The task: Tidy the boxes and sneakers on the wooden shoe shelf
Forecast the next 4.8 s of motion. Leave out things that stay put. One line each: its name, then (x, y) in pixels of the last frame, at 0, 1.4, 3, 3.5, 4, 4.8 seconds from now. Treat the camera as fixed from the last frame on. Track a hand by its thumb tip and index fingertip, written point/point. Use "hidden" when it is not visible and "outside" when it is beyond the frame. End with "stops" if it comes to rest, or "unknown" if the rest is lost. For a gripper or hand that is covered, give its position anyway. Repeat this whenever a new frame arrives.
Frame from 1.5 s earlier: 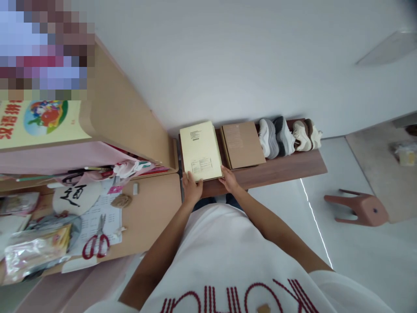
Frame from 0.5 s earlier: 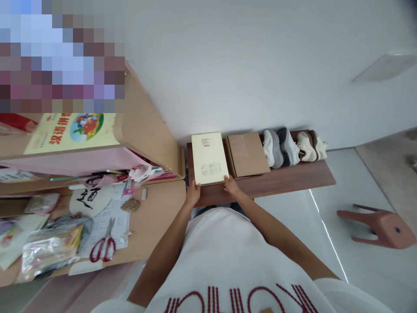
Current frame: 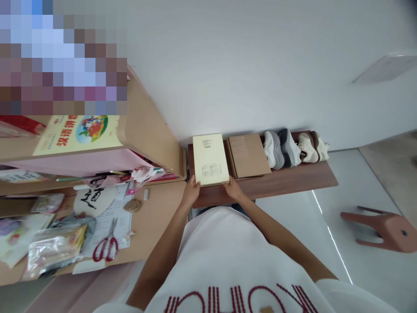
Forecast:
right hand: (222, 181)/(222, 177) (230, 178)/(228, 171) (220, 163)/(223, 163) unknown

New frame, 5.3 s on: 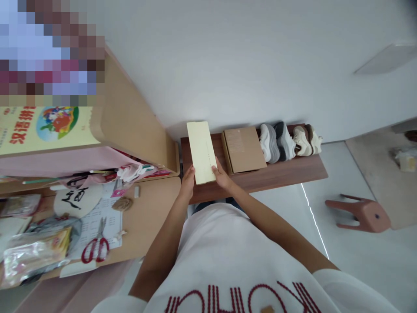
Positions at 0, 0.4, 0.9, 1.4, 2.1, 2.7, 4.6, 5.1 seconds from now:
right hand: (213, 165)/(214, 156) (222, 164)/(222, 153) (221, 162)/(224, 155) (209, 171)/(213, 158) (213, 170)/(213, 164) (224, 168)/(224, 161) (253, 152)/(246, 152) unknown

